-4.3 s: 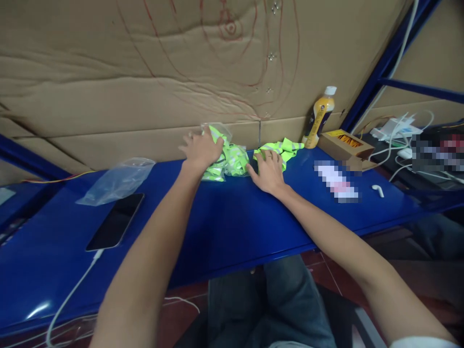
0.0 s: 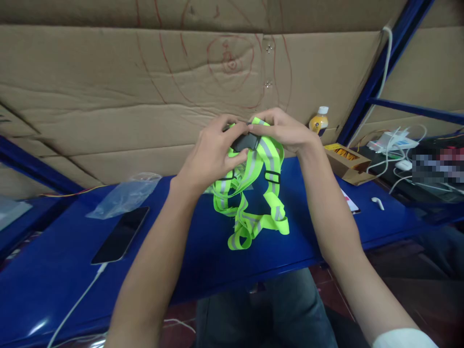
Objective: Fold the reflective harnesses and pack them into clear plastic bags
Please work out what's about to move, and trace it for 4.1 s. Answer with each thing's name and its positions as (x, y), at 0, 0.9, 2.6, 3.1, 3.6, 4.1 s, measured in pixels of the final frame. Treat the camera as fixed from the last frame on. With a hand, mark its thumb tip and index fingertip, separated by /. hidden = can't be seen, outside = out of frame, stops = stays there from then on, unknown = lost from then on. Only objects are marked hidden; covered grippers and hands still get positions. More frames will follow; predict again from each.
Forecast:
neon green reflective harness: (250, 182) (252, 179) (207, 189) (223, 208) (228, 213) (228, 215)
left hand: (248, 153)/(252, 136) (206, 160)/(203, 145) unknown
right hand: (238, 129)/(254, 135) (261, 117)/(272, 118) (370, 131)/(365, 130) (247, 195)/(251, 175) (250, 190)/(243, 187) (249, 193)/(243, 190)

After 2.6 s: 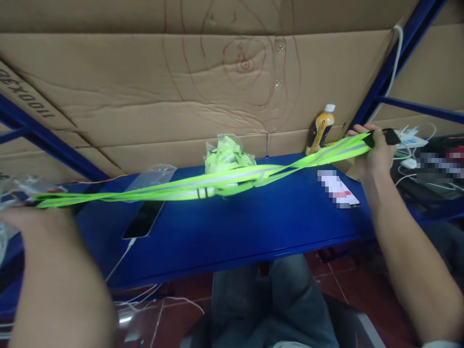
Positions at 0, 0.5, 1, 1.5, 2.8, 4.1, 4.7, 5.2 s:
neon green reflective harness: (218, 180) (233, 195) (237, 200) (238, 202) (242, 178) (245, 159) (244, 155) (244, 150)
right hand: (373, 129)/(368, 128) (255, 185)/(259, 168) (258, 181)/(251, 179) (257, 184)/(251, 181) (252, 168)/(258, 166) (245, 143)/(252, 144) (248, 139)/(230, 133) (245, 143)/(252, 143)

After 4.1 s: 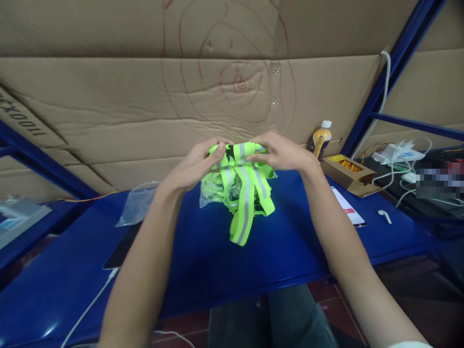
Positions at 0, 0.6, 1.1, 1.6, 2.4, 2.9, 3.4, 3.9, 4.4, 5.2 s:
neon green reflective harness: (243, 179) (242, 174) (242, 169) (236, 170) (228, 177) (235, 159) (230, 160) (245, 164) (259, 194) (259, 203)
left hand: (236, 147)/(234, 153) (238, 154)/(234, 158) (238, 152)/(239, 157) (241, 169)/(236, 150) (233, 167)/(228, 168) (242, 169)/(236, 155) (237, 157)/(235, 155) (258, 175)/(242, 157) (269, 211)/(257, 178) (264, 213)/(252, 195)
right hand: (243, 162)/(250, 162) (245, 158)/(227, 151) (242, 161)/(250, 161) (241, 175)/(229, 154) (240, 169)/(221, 159) (236, 177)/(249, 167) (234, 170)/(224, 146) (235, 153)/(245, 159) (254, 180)/(261, 188) (250, 192)/(252, 196)

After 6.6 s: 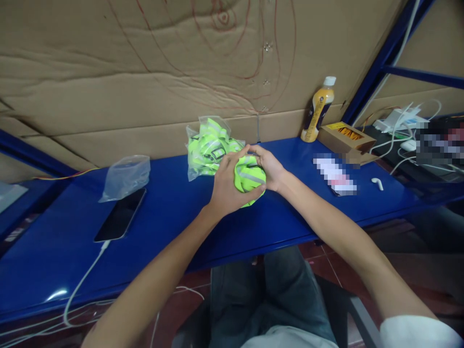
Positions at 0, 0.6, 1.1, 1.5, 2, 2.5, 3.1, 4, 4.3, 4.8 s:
neon green reflective harness: (249, 177) (232, 173) (231, 174) (237, 164) (233, 168) (243, 158) (250, 157) (256, 149) (245, 157) (245, 160)
clear plastic bag: (126, 177) (126, 177) (126, 177) (126, 177) (126, 177) (126, 177) (152, 164) (215, 151) (182, 159) (186, 169)
left hand: (264, 186)/(252, 158) (233, 156)/(231, 159) (217, 155)/(223, 158) (221, 149)/(229, 158) (228, 154)/(231, 154) (164, 128)/(166, 134) (153, 156)/(125, 144) (226, 172)/(219, 130) (235, 177)/(227, 140) (241, 178)/(234, 140)
right hand: (244, 143)/(231, 155) (222, 161)/(221, 154) (219, 180)/(223, 162) (230, 158)/(236, 154) (222, 173)/(231, 158) (239, 163)/(244, 148) (247, 163)/(252, 146) (256, 153)/(256, 135) (240, 164)/(245, 137) (235, 167)/(244, 145)

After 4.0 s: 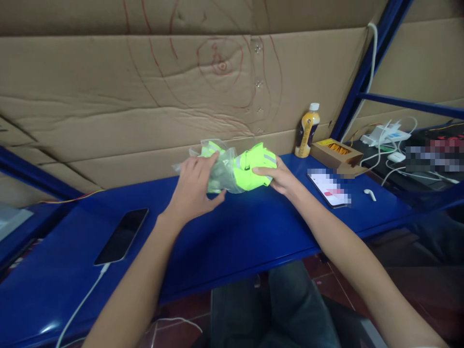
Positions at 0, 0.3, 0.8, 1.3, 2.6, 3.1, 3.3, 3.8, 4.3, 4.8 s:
neon green reflective harness: (252, 167) (242, 175) (243, 178) (238, 189) (236, 189) (232, 187) (233, 192) (232, 195) (230, 196) (227, 201)
clear plastic bag: (215, 171) (185, 180) (190, 189) (189, 197) (193, 194) (216, 190) (216, 195) (219, 197) (226, 197) (226, 200)
left hand: (226, 189)/(219, 152) (234, 193)/(226, 160) (241, 194)/(232, 160) (231, 198)/(235, 161) (235, 193)/(240, 162) (235, 197)/(232, 170) (238, 199)/(235, 179) (241, 199)/(234, 178) (245, 208)/(237, 173) (239, 205)/(234, 197)
right hand: (253, 171)/(252, 154) (238, 182)/(242, 157) (234, 184)/(242, 164) (231, 195)/(234, 183) (227, 192)/(228, 185) (231, 186)/(236, 182) (229, 191)/(234, 188) (232, 195)/(232, 193) (233, 197)/(230, 193) (233, 202)/(232, 204)

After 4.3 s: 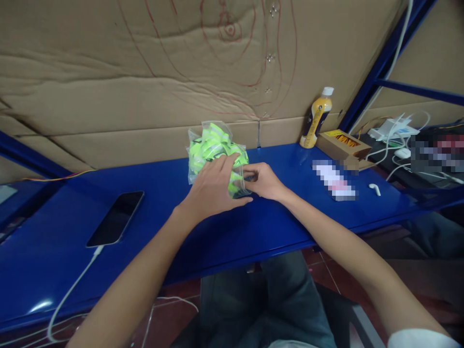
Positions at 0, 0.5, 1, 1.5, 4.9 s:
neon green reflective harness: (232, 183) (228, 189) (223, 176) (234, 186) (258, 157)
clear plastic bag: (228, 184) (228, 188) (222, 176) (233, 182) (258, 154)
left hand: (247, 197)/(241, 160) (241, 194)/(236, 184) (245, 176)/(222, 157) (233, 159)/(228, 156) unknown
right hand: (235, 184)/(232, 180) (234, 190)/(234, 191) (235, 171)/(236, 169) (246, 159)/(251, 160) (250, 173)/(251, 152)

